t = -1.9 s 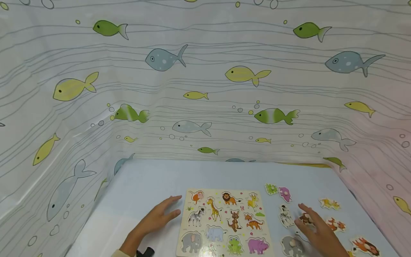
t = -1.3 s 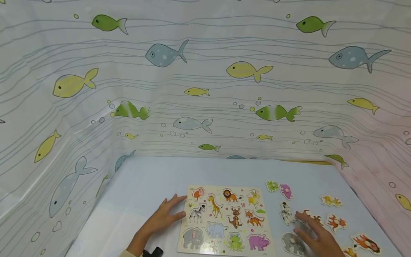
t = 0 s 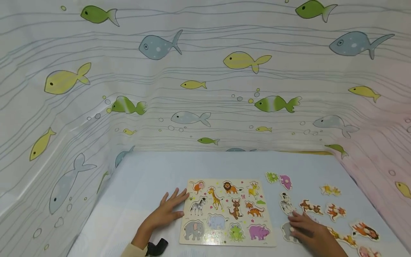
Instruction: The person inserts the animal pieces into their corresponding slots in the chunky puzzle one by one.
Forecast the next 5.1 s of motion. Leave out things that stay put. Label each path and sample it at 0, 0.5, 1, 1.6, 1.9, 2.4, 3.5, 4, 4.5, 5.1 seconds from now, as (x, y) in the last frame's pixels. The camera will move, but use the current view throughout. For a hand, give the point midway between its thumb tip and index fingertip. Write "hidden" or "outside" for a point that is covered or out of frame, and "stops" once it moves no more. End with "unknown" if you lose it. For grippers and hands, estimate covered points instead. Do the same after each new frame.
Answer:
gray elephant puzzle piece: (293, 232) (293, 232) (291, 225) (278, 220) (267, 217) (249, 215) (225, 217) (219, 218) (213, 221) (205, 224)
right hand: (285, 230) (286, 230) (287, 225) (273, 219) (262, 215) (244, 215) (219, 215) (212, 216) (207, 219) (198, 222)

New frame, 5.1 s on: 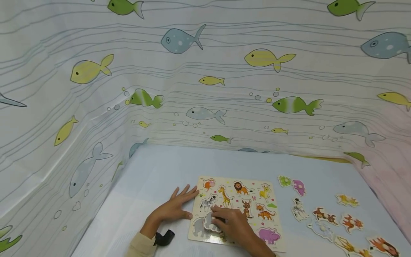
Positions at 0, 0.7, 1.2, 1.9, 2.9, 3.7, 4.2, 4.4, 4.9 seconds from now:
gray elephant puzzle piece: (214, 222) (205, 223) (204, 225) stops
right hand: (207, 219) (199, 222) (197, 223) (196, 223) (194, 224) (194, 226) (194, 223) (195, 222) (217, 211)

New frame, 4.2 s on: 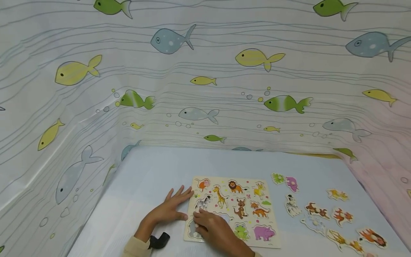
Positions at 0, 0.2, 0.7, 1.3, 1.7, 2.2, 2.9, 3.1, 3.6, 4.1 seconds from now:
right hand: (189, 225) (190, 224) (213, 211) (242, 196) (263, 186) (276, 179) stops

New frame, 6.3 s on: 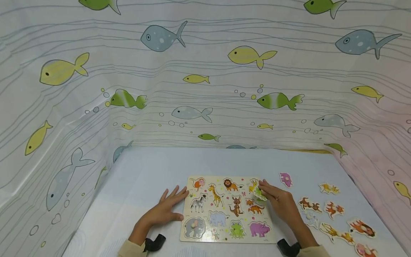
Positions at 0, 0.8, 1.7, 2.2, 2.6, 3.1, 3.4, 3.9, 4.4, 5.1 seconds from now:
green frog puzzle piece: (259, 192) (251, 209) (237, 227) stops
right hand: (258, 190) (247, 207) (233, 222) (231, 228) (231, 229) (230, 230) (230, 230) (230, 231) (230, 229) (234, 219)

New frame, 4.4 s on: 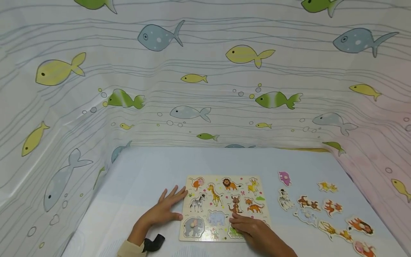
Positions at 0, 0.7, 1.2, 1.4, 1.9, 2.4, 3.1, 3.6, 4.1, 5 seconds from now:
purple hippo puzzle piece: (284, 178) (284, 178) (284, 178) (284, 178) (284, 178) (284, 178) (284, 177) (282, 176) (280, 186) (262, 220)
right hand: (229, 228) (233, 219) (265, 192) (278, 183) (287, 175) (284, 175) (282, 176) (282, 174) (280, 186) (261, 220)

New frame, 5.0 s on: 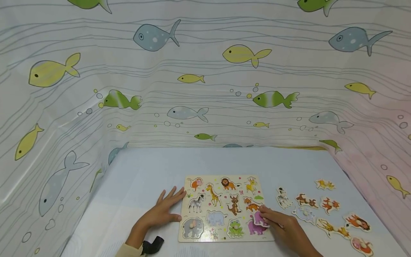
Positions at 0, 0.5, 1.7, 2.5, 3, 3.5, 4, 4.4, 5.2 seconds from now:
purple hippo puzzle piece: (261, 219) (258, 226) stops
right hand: (260, 220) (255, 227) (252, 229) (252, 225) (278, 201) (280, 195) stops

